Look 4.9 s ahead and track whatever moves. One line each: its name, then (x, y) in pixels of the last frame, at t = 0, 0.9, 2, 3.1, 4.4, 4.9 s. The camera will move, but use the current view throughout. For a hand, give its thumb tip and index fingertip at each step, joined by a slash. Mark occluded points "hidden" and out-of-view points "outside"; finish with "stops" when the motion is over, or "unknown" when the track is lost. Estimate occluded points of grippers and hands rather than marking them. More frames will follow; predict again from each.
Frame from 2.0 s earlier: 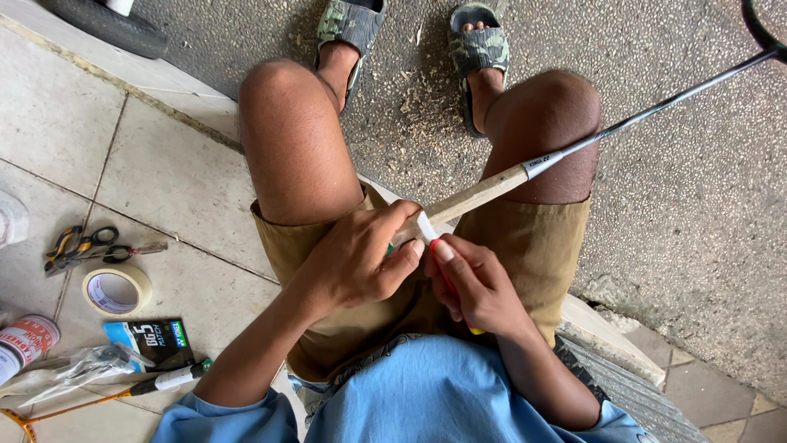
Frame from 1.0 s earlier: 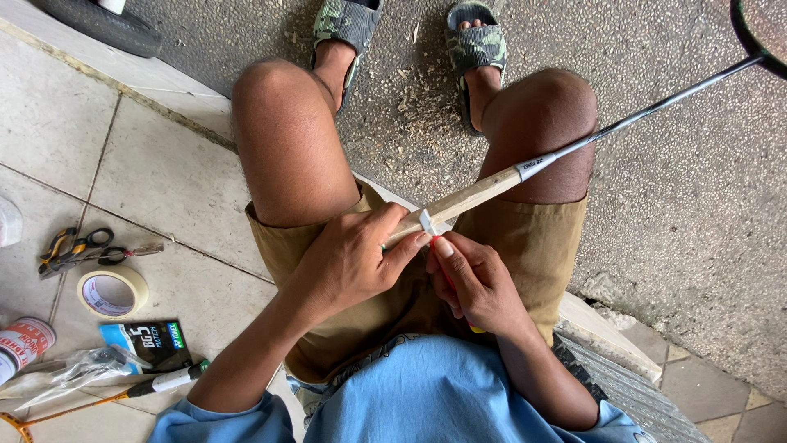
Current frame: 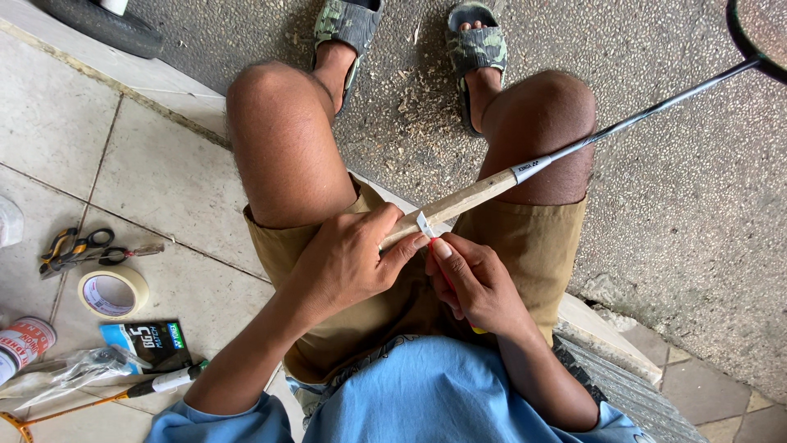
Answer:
badminton racket with bare wooden handle: (531, 167) (518, 166) (510, 174) stops
red utility knife: (445, 268) (471, 261) (434, 263) (431, 261) (443, 260) (447, 258)
left hand: (422, 237)/(401, 232) (418, 229)/(398, 207) (406, 229)/(397, 209) (409, 229)/(395, 212) (424, 227)/(387, 224) (431, 223)/(376, 229)
right hand: (438, 244)/(428, 279) (480, 228)/(451, 257) (427, 234)/(413, 270) (426, 234)/(414, 270) (439, 229)/(424, 266) (445, 228)/(428, 264)

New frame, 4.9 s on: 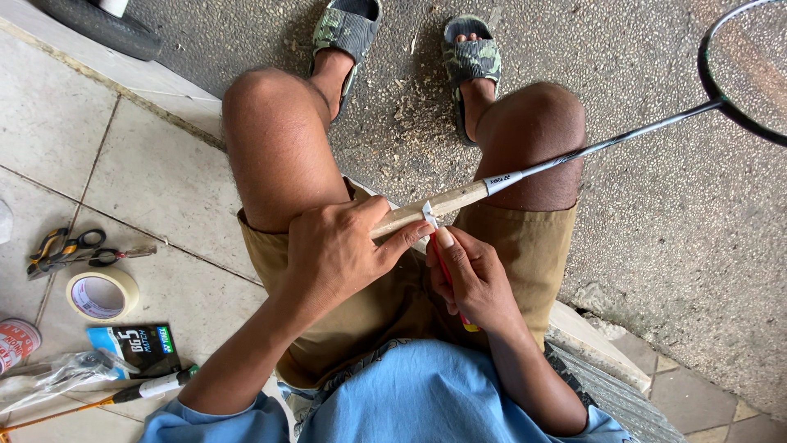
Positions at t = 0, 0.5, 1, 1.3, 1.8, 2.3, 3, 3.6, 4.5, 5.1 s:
badminton racket with bare wooden handle: (502, 182) (497, 182) (486, 189) (488, 188) (486, 189) (484, 189) (480, 187) (480, 187) (477, 189) (473, 191)
red utility knife: (443, 262) (470, 256) (426, 260) (429, 261) (437, 260) (448, 257) (435, 258) (442, 258) (448, 256) (454, 253)
left hand: (428, 227)/(374, 232) (428, 227)/(395, 205) (402, 229)/(384, 218) (405, 227)/(384, 220) (420, 224)/(380, 225) (435, 222)/(375, 225) (414, 228)/(400, 210) (424, 221)/(397, 215) (439, 220)/(388, 224) (449, 218)/(376, 231)
right hand: (441, 232)/(424, 267) (485, 226)/(453, 253) (424, 233)/(410, 269) (428, 231)/(413, 268) (438, 228)/(420, 264) (455, 223)/(433, 259) (435, 229)/(420, 265) (444, 226)/(426, 263) (449, 223)/(431, 261) (458, 221)/(439, 258)

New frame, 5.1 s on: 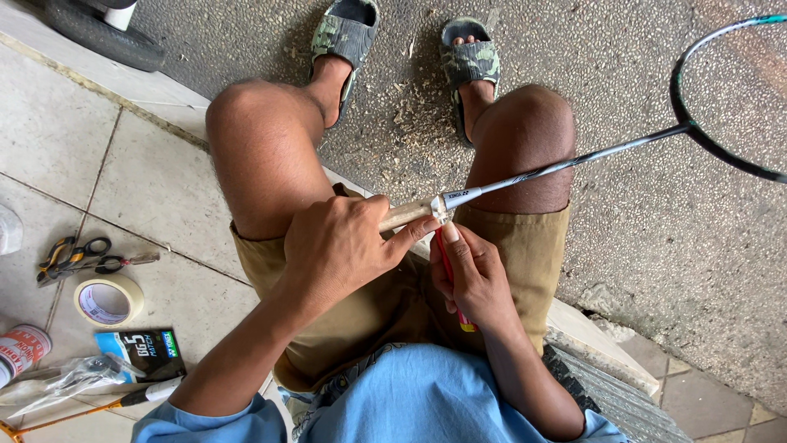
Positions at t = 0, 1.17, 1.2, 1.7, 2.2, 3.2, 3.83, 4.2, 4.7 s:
badminton racket with bare wooden handle: (461, 197) (457, 197) (456, 199) (511, 157) (524, 41) (579, 8) (579, 8) (579, 5) outside
red utility knife: (445, 258) (478, 242) (476, 241) (527, 192) (568, 66) (609, 57) (610, 54) (612, 51) (567, 71)
left hand: (437, 224)/(366, 237) (425, 231)/(408, 193) (425, 232)/(407, 196) (402, 245)/(400, 206) (467, 242)/(480, 164) (506, 268)/(520, 164) (505, 267)/(523, 171) (501, 267)/(518, 173) (512, 251)/(496, 188)
right hand: (449, 226)/(431, 263) (451, 230)/(445, 226) (447, 227)/(443, 227) (491, 162)/(482, 162) (515, 36)/(496, 31) (578, 25)/(540, 7) (570, 23)/(540, 9) (569, 25)/(540, 10) (559, 9)/(522, 12)

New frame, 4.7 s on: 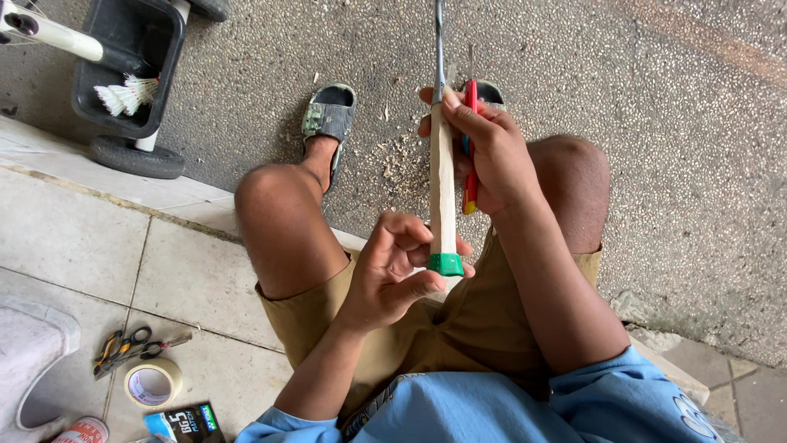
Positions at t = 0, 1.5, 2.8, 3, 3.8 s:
badminton racket with bare wooden handle: (440, 91) (409, 114) (475, 116) (470, 119) (480, 120)
red utility knife: (470, 133) (448, 144) (500, 135) (499, 132) (506, 135)
left hand: (448, 287)/(429, 237) (433, 257)/(405, 220) (288, 182)/(273, 176) (289, 181)/(276, 172) (304, 200)/(287, 184)
right hand: (445, 94)/(425, 97) (419, 106)/(399, 120) (472, 109)/(458, 101) (467, 111)/(458, 98) (473, 125)/(468, 106)

